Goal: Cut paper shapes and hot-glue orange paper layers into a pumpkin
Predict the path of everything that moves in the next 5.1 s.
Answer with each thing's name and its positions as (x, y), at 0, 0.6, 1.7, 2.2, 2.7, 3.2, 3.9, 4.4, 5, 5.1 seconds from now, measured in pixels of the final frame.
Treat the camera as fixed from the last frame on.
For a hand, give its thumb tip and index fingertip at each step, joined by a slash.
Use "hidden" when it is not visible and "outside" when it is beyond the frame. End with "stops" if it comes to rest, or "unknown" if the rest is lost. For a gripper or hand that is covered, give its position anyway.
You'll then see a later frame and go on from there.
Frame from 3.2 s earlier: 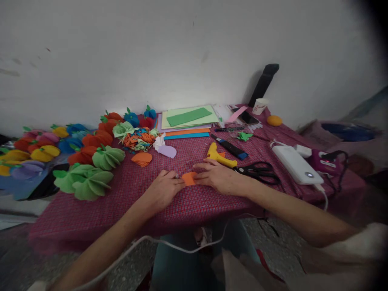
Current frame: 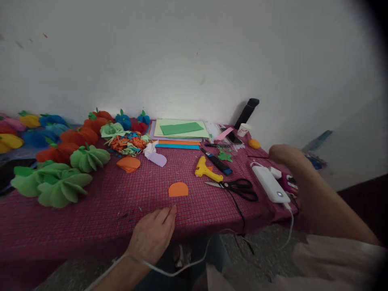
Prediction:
red pencil: hidden (182, 184) (192, 185) (181, 189) (186, 189) (181, 194) (179, 193) (179, 200) (179, 188) (179, 191)
left hand: (171, 218)/(176, 209) (185, 214)/(180, 192) (186, 221)/(179, 194) (186, 222)/(179, 193) (185, 222)/(178, 193) (184, 221)/(178, 196) (164, 202)/(166, 190) (174, 211)/(177, 199) (180, 202)/(178, 197) (174, 203)/(172, 199)

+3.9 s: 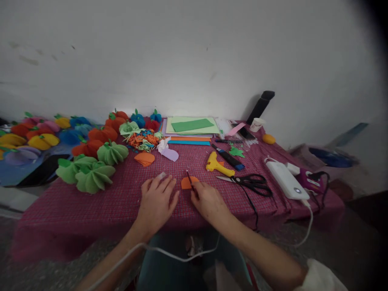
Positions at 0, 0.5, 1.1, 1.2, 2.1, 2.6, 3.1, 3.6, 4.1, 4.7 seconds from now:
red pencil: (192, 184) (192, 191) (191, 180) (191, 183) (188, 186) (180, 189) (188, 184) (179, 187) (189, 189) (183, 199)
left hand: (179, 192)/(179, 182) (188, 201)/(189, 190) (193, 193)/(190, 189) (187, 194)/(185, 191) (184, 203)/(185, 191) (175, 209)/(178, 196) (185, 202)/(184, 190) (175, 208)/(177, 195) (184, 212)/(186, 195) (174, 227)/(179, 206)
right hand: (194, 192)/(192, 189) (211, 188)/(200, 182) (204, 190)/(193, 186) (204, 190)/(194, 186) (204, 191)/(194, 187) (205, 192)/(194, 188) stops

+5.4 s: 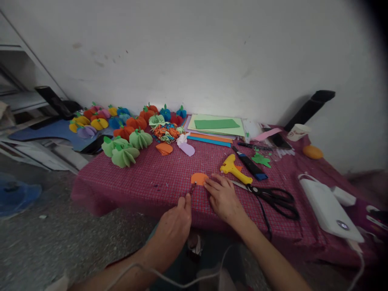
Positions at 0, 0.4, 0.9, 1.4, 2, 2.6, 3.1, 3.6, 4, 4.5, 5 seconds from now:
red pencil: (192, 191) (187, 181) (191, 182) (197, 181) (190, 182) (191, 182) (185, 188) (197, 178) (196, 177) (184, 175) (198, 179)
left hand: (178, 214)/(188, 196) (177, 206)/(183, 189) (185, 199)/(188, 187) (186, 201)/(191, 186) (179, 205)/(185, 189) (181, 204)/(187, 188) (174, 211)/(181, 194) (193, 193)/(196, 180) (190, 194)/(193, 182) (181, 193)/(183, 180) (192, 195)/(195, 184)

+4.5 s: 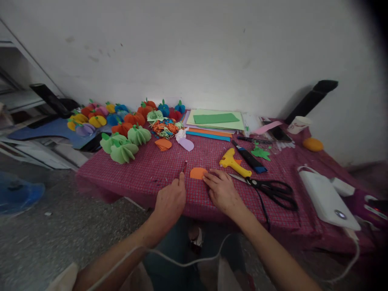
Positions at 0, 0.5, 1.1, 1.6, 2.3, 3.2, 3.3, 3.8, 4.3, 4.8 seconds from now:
red pencil: (184, 169) (197, 172) (195, 173) (188, 175) (185, 175) (202, 178) (201, 178) (203, 180) (201, 176) (201, 170)
left hand: (180, 187)/(183, 174) (191, 189)/(194, 178) (187, 193)/(192, 179) (180, 197)/(186, 182) (185, 187)/(186, 177) (203, 195)/(200, 179) (202, 194)/(200, 180) (200, 191)/(199, 182) stops
right hand: (211, 187)/(201, 179) (210, 186)/(201, 178) (211, 187)/(202, 179) (211, 187)/(201, 179) (212, 184)/(205, 173) (209, 192)/(207, 181) (209, 193)/(205, 183) (212, 194)/(209, 183) (210, 188)/(207, 179) (211, 180)/(207, 172)

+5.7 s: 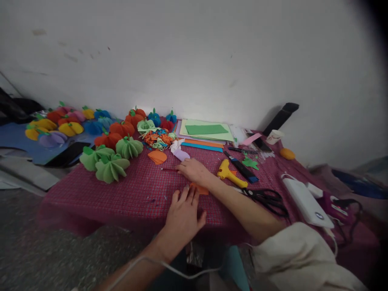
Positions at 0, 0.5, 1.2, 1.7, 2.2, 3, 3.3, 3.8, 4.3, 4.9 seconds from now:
folded orange paper stack: (201, 189) (201, 189) (201, 189) (199, 187) (199, 186) (200, 175) (196, 176) (197, 181) (198, 186) (196, 185)
red pencil: (170, 170) (219, 147) (239, 153) (246, 160) stops
left hand: (205, 210)/(200, 192) (205, 210)/(200, 193) (185, 193)/(188, 183) (191, 190)/(191, 179) (192, 192)/(191, 179) (190, 180)/(193, 184) (199, 176)/(202, 186) (196, 186)/(199, 184) (196, 190)/(198, 192) (199, 190)/(200, 193)
right hand: (179, 172)/(178, 170) (222, 153)/(220, 152) (236, 161)/(235, 161) (201, 190)/(201, 179) (201, 195)/(198, 183) (206, 179)/(202, 181) (203, 186)/(198, 184) (208, 183)/(203, 175) (206, 186)/(201, 179) (206, 188)/(198, 179)

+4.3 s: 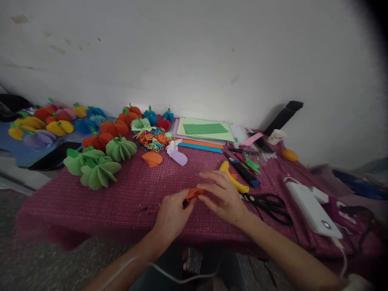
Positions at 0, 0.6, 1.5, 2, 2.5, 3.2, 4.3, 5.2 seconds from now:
folded orange paper stack: (194, 194) (192, 193) (195, 195) (192, 196) (193, 196) (194, 202) (195, 204) (190, 200)
left hand: (192, 198)/(195, 200) (195, 198)/(197, 202) (194, 200)/(194, 205) (193, 201)/(193, 206) (191, 204)/(195, 201) (187, 206)/(194, 193) (190, 212)/(189, 187) (183, 192)/(190, 193)
right hand: (203, 195)/(197, 187) (203, 196)/(194, 186) (205, 197)/(198, 189) (205, 198)/(196, 187) (207, 200)/(198, 197) (207, 206)/(199, 205) (208, 212)/(200, 213) (207, 215)/(200, 215)

